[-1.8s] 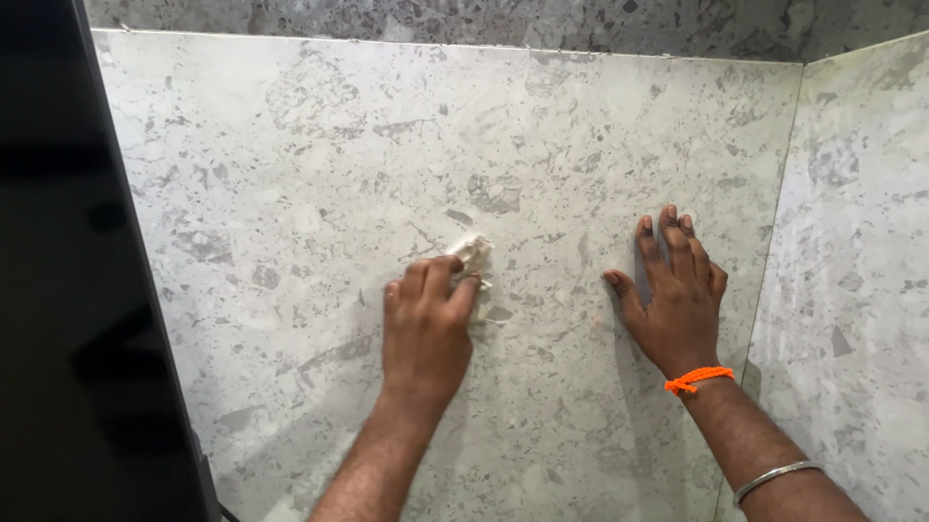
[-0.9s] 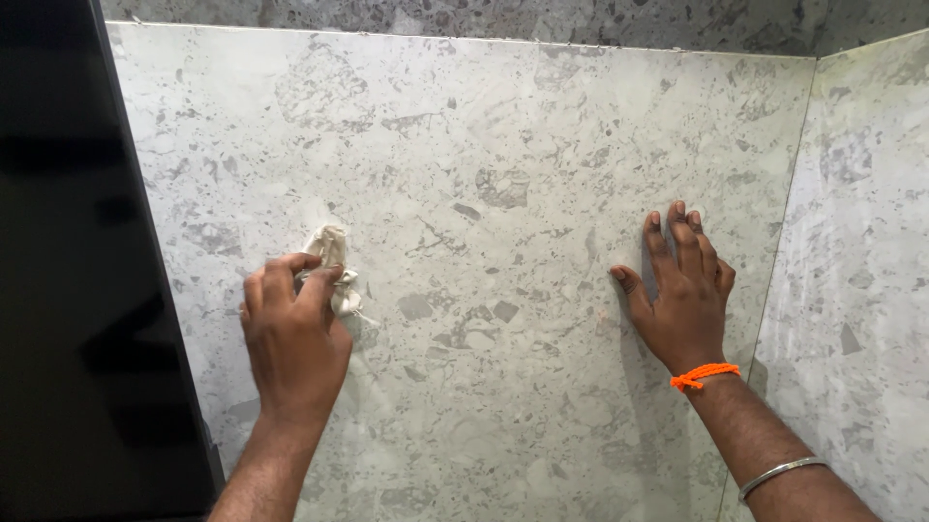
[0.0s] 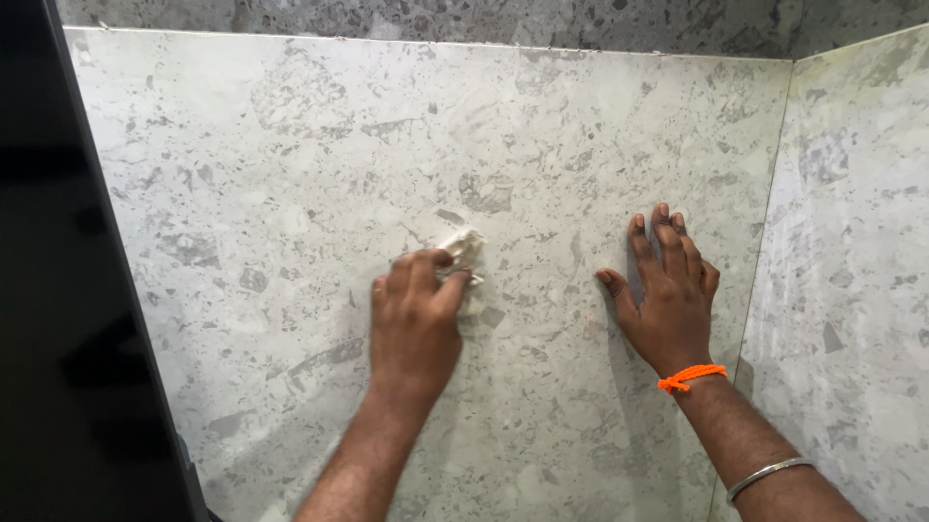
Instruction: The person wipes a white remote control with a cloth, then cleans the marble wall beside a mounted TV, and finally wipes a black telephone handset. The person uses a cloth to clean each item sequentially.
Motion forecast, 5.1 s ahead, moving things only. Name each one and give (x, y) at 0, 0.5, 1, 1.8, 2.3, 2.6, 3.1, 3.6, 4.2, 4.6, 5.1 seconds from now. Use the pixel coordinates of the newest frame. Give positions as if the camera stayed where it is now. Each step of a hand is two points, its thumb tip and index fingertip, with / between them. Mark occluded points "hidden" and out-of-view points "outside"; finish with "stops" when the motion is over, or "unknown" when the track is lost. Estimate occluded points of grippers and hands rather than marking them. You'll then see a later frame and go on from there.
small white cloth: (464, 261) (356, 287) (361, 288) (374, 282) (375, 287) (394, 294) (580, 294) (715, 300) (538, 294) (412, 312) (503, 309)
left hand: (450, 292)/(457, 280) (340, 318)/(352, 288) (361, 318)/(352, 273) (354, 340)/(373, 286) (355, 355)/(353, 271) (377, 373)/(351, 271) stops
right hand: (603, 273)/(637, 220) (601, 274)/(633, 221) (506, 320)/(515, 280) (379, 341)/(379, 300) (372, 354)/(363, 306) (402, 340)/(387, 312) (588, 320)/(585, 308) (716, 324)/(715, 315) (549, 324)/(544, 304) (427, 342)/(422, 334) (524, 344)/(511, 325)

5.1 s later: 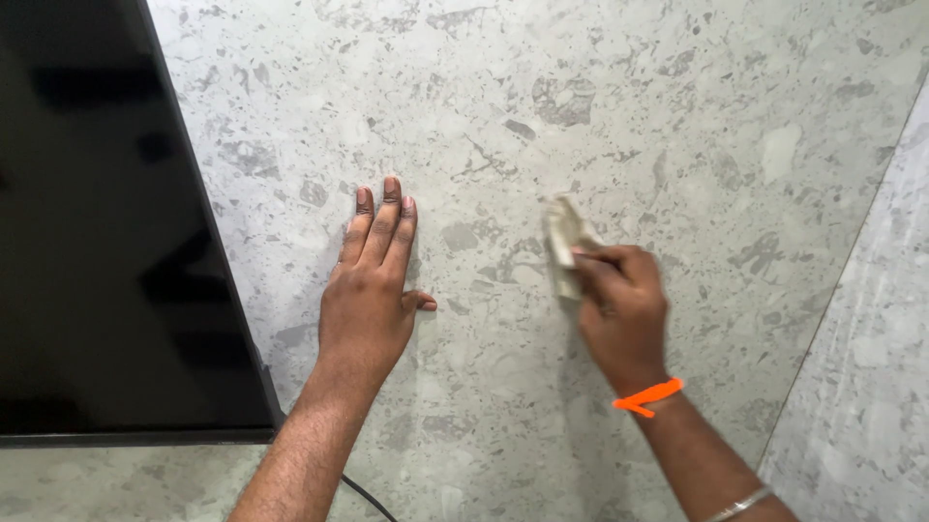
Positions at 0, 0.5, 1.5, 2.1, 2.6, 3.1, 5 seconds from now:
small white cloth: (568, 244) (777, 256) (537, 232) (498, 244) (720, 238) (780, 243) hidden
right hand: (588, 281)/(575, 260) (782, 293)/(778, 281) (543, 266)/(543, 251) (523, 275)/(511, 258) (728, 269)/(728, 251) (780, 272)/(781, 267) unknown

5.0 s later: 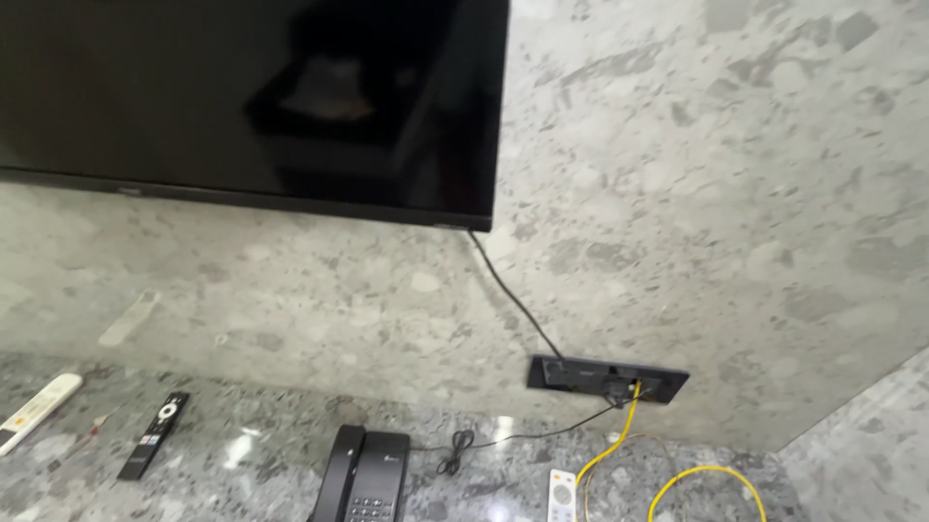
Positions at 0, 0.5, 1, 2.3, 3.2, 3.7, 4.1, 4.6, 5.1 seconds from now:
small white cloth: hidden outside outside outside outside (422, 517) outside (426, 521) (360, 487)
black telephone handset: (338, 477) (338, 477) (338, 477) (338, 477) outside outside outside outside (311, 491)

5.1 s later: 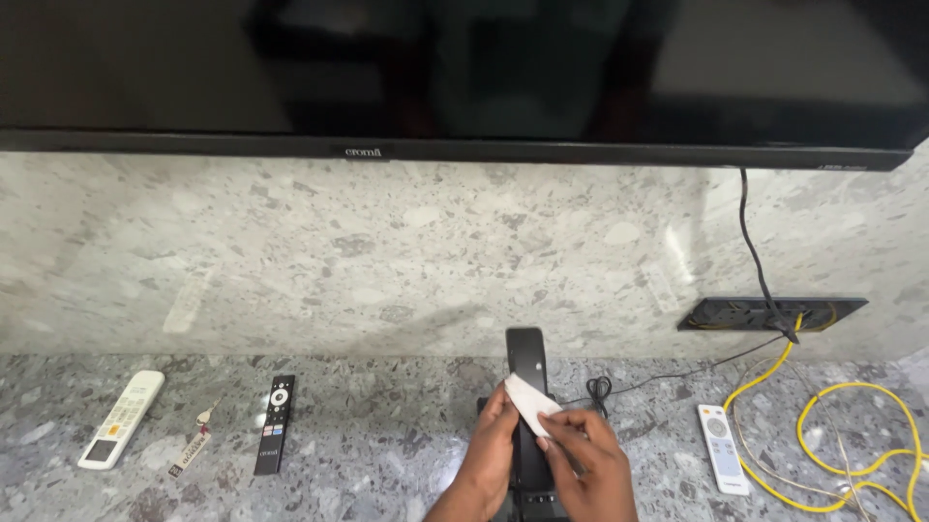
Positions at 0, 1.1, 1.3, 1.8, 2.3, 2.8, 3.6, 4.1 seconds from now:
small white cloth: (531, 405) (537, 390) (533, 373) (535, 307) (532, 390) (540, 315) (534, 388) (541, 320)
black telephone handset: (530, 410) (540, 390) (536, 383) (538, 378) (534, 377) (542, 381) (536, 369) (544, 375)
left hand: (509, 398)/(525, 378) (507, 370)/(543, 364) (502, 363)/(537, 356) (522, 362)/(536, 345) (524, 370)/(530, 340) (525, 365)/(542, 345) (516, 349)/(534, 333) (527, 360)/(540, 339)
right hand: (546, 444)/(543, 417) (542, 432)/(539, 410) (545, 410)/(541, 389) (541, 333)/(537, 317) (538, 431)/(533, 413) (548, 345)/(541, 320) (538, 429)/(535, 411) (552, 352)/(545, 333)

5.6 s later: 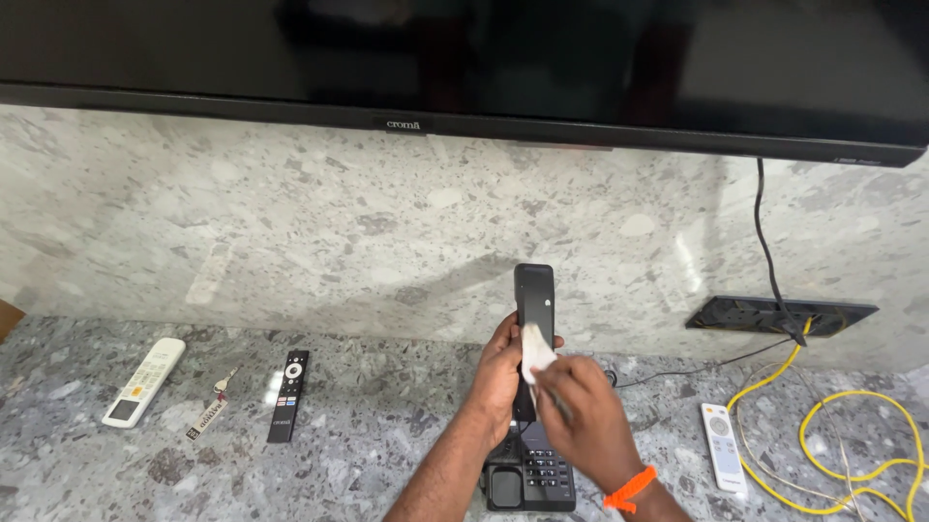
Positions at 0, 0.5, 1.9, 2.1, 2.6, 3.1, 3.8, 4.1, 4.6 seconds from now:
small white cloth: (536, 354) (544, 274) (537, 296) (532, 327) (546, 322) (542, 285) (542, 365) (549, 315) (542, 307)
right hand: (543, 393)/(537, 374) (550, 303)/(546, 288) (541, 328)/(538, 305) (535, 369)/(532, 344) (550, 361)/(548, 341) (548, 315)/(547, 299) (544, 406)/(544, 387) (553, 353)/(554, 337) (546, 341)/(547, 328)

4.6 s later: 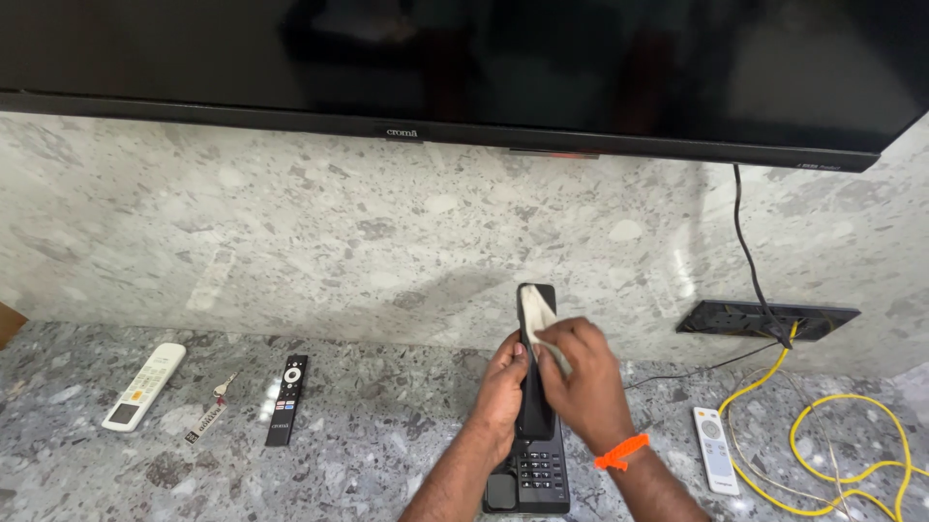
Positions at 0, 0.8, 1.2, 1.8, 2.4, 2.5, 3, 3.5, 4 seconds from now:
small white cloth: (537, 316) (536, 370) (548, 286) (525, 333) (543, 291) (544, 281) (536, 350) (533, 413) (533, 413)
left hand: (520, 343)/(539, 329) (517, 339)/(534, 325) (525, 343)/(545, 330) (520, 347)/(539, 327) (525, 344)/(546, 331) (526, 348)/(550, 333) (516, 341)/(538, 325) (511, 337)/(534, 327) (508, 343)/(531, 351)
right hand: (542, 349)/(543, 337) (539, 412)/(537, 394) (549, 316)/(547, 295) (538, 372)/(530, 351) (552, 321)/(546, 304) (554, 307)/(547, 293) (544, 392)/(538, 372) (537, 455)/(535, 440) (540, 453)/(541, 437)

